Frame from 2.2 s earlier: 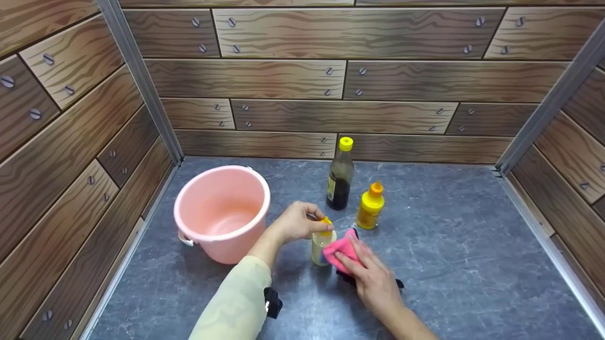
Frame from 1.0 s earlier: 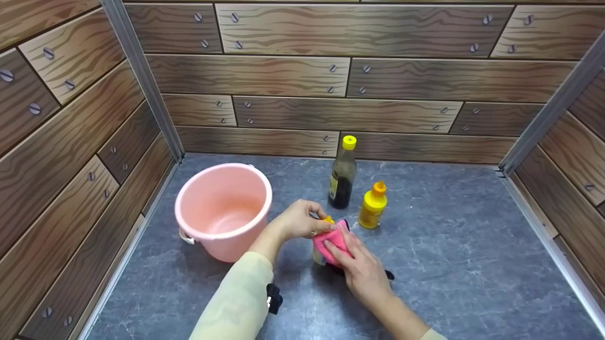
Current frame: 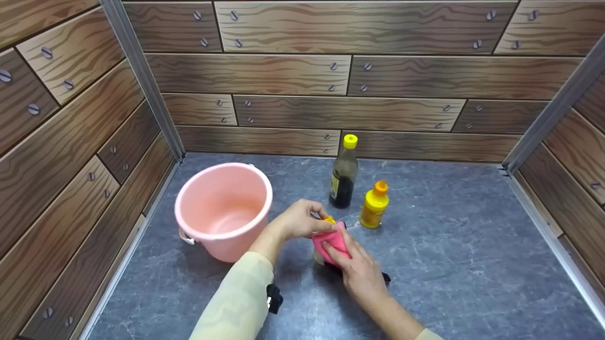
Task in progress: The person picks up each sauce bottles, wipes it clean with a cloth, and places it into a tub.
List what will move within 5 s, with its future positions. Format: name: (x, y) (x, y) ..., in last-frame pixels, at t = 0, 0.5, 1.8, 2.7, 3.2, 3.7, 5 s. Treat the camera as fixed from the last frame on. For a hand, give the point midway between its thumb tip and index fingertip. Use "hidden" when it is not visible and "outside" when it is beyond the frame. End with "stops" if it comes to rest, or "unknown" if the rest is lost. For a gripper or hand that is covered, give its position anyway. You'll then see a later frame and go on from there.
pink cloth with black edging: (335, 247) (335, 247) (335, 252) (337, 256) (341, 261) (343, 262) (351, 265)
right hand: (340, 255) (340, 256) (340, 262) (340, 266) (341, 270) (341, 273) (346, 277)

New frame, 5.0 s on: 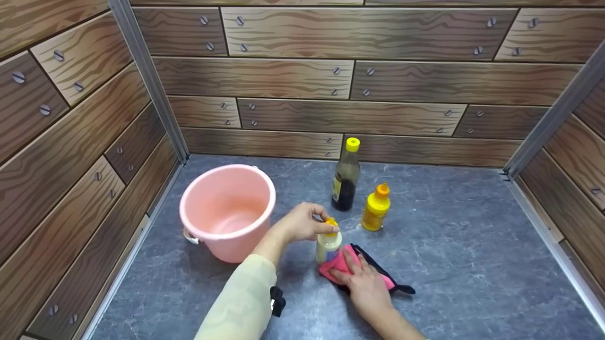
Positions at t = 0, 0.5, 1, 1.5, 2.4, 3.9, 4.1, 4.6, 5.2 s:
pink cloth with black edging: (353, 267) (367, 265) (375, 259) (367, 258) (353, 255) (335, 247) stops
right hand: (348, 279) (363, 271) (376, 265) (371, 264) (357, 264) (339, 254) stops

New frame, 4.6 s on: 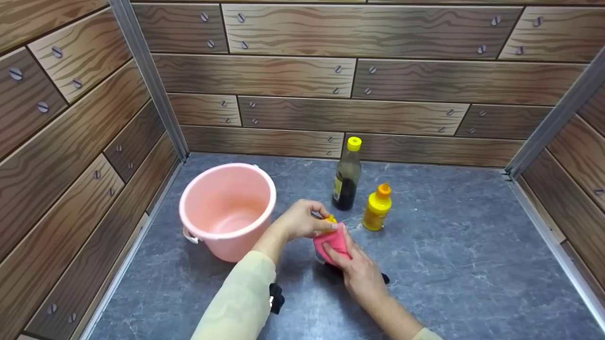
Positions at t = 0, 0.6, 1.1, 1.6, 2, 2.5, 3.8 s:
pink cloth with black edging: (336, 248) (335, 250) (335, 250) (336, 252) (340, 259) (342, 262) (350, 265)
right hand: (340, 256) (341, 258) (341, 261) (342, 262) (342, 268) (342, 271) (347, 277)

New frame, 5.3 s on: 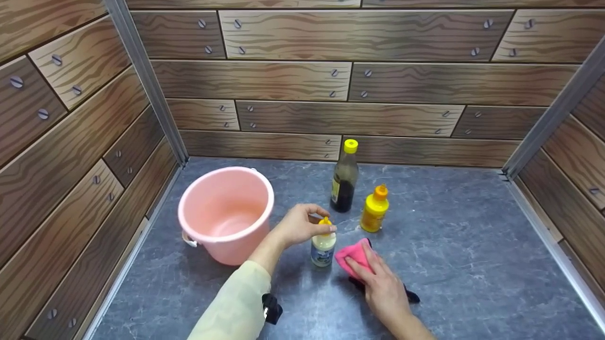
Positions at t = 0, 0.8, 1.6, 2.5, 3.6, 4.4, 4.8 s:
pink cloth with black edging: (359, 261) (345, 252) (332, 247) (333, 249) (341, 262) (352, 265) (373, 264)
right hand: (362, 270) (351, 262) (338, 256) (339, 261) (342, 272) (348, 277) (366, 263)

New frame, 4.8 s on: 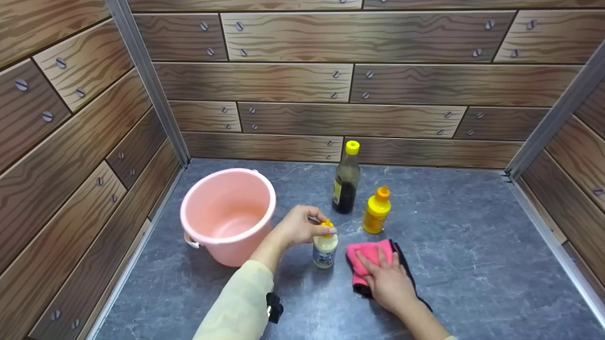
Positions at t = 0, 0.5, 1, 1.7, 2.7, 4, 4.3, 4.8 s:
white sauce bottle with orange cap: (325, 246) (325, 246) (325, 248) (329, 249) (298, 197) (236, 188) (237, 193) (240, 202)
left hand: (339, 232) (340, 233) (342, 235) (342, 229) (303, 177) (234, 169) (240, 176) (245, 184)

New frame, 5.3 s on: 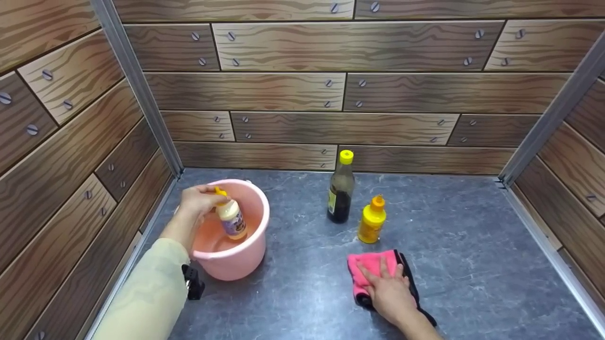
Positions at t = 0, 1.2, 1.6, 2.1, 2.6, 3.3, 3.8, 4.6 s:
pink cloth with black edging: (377, 276) (377, 276) (377, 276) (385, 278) (394, 279) stops
left hand: (239, 199) (235, 199) (231, 183) (270, 160) (341, 180) (382, 205) (385, 205) (385, 212)
right hand: (369, 276) (368, 275) (369, 275) (373, 277) (379, 278) stops

